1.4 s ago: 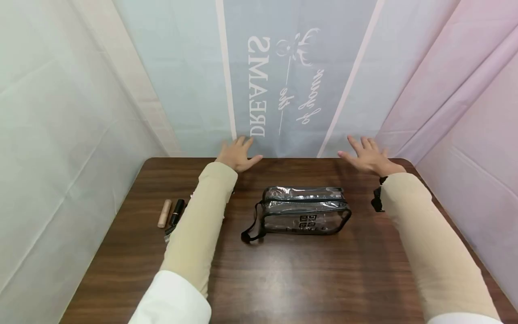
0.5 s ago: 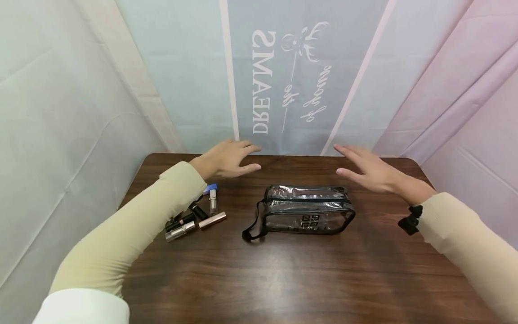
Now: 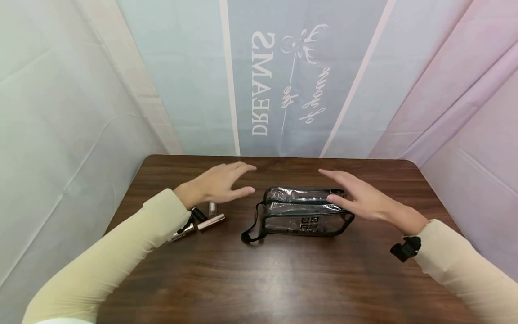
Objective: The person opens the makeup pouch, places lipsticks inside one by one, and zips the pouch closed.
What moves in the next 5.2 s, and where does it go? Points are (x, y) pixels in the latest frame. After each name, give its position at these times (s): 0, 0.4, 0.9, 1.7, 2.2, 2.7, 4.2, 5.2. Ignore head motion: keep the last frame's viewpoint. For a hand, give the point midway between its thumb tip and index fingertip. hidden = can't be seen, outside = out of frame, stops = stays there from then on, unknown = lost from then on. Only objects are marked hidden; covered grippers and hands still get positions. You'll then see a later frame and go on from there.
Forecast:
clear makeup pouch with black trim: (307, 212) (307, 212) (304, 212) (301, 211) (297, 211) (296, 209) (296, 207) (299, 211)
left hand: (259, 179) (266, 208) (271, 213) (269, 215) (268, 214) (269, 213) (276, 207) (280, 206)
right hand: (329, 184) (317, 201) (316, 204) (317, 202) (317, 201) (317, 202) (324, 183) (277, 201)

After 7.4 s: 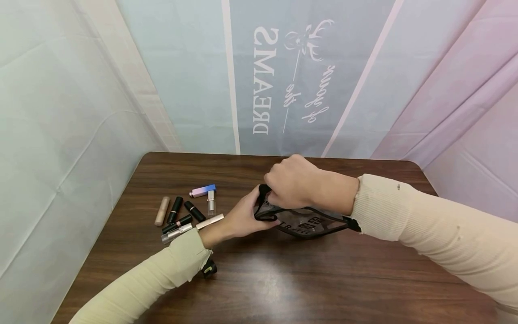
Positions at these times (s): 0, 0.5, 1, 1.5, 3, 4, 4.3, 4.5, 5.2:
left hand: (282, 208) (280, 210) (280, 211) (277, 212) (273, 212) (269, 214) (267, 215) (267, 216) (264, 211)
right hand: (284, 193) (281, 194) (283, 194) (285, 194) (303, 187) (307, 193) (305, 198) (305, 199) (298, 198)

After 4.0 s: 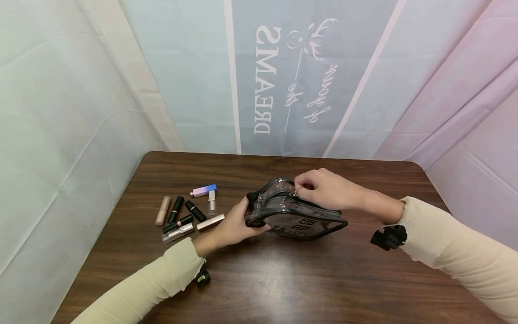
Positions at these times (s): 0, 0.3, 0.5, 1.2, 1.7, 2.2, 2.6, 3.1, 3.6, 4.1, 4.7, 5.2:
clear makeup pouch with black trim: (296, 211) (296, 211) (295, 211) (294, 212) (297, 212) (300, 216) stops
left hand: (271, 214) (269, 216) (268, 216) (266, 211) (263, 208) (272, 210) (278, 207) stops
right hand: (309, 194) (307, 199) (307, 199) (300, 198) (297, 199) (289, 205) (287, 206) (288, 207) (290, 208) (292, 209) (297, 209) (305, 209)

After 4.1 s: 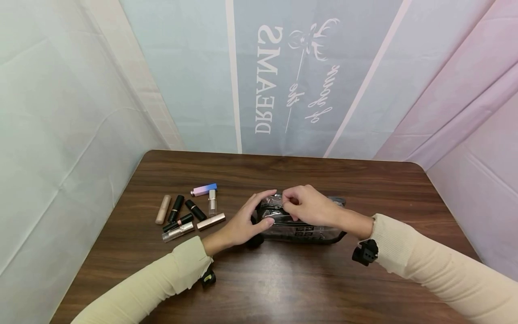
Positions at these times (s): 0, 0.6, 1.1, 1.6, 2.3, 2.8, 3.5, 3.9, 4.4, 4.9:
right hand: (292, 210) (298, 210) (306, 210) (315, 210) (330, 210) (344, 209) (360, 213) (365, 217) (364, 219) (360, 222)

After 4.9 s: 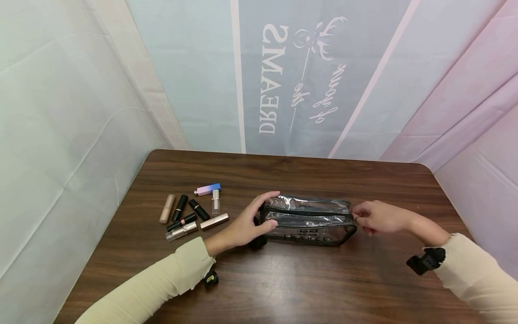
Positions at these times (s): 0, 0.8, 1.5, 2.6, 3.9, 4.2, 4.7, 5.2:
right hand: (365, 224) (355, 223) (360, 218) (342, 209) (341, 211) (343, 209) stops

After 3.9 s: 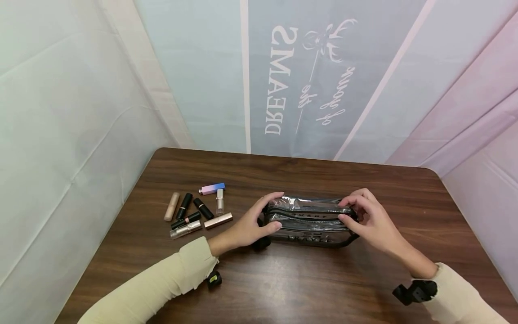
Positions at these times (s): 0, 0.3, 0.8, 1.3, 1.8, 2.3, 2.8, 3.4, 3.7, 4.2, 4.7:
left hand: (287, 209) (287, 208) (286, 209) (287, 209) (286, 206) (285, 206) (288, 208) (258, 192) (230, 184) (191, 190) (171, 201)

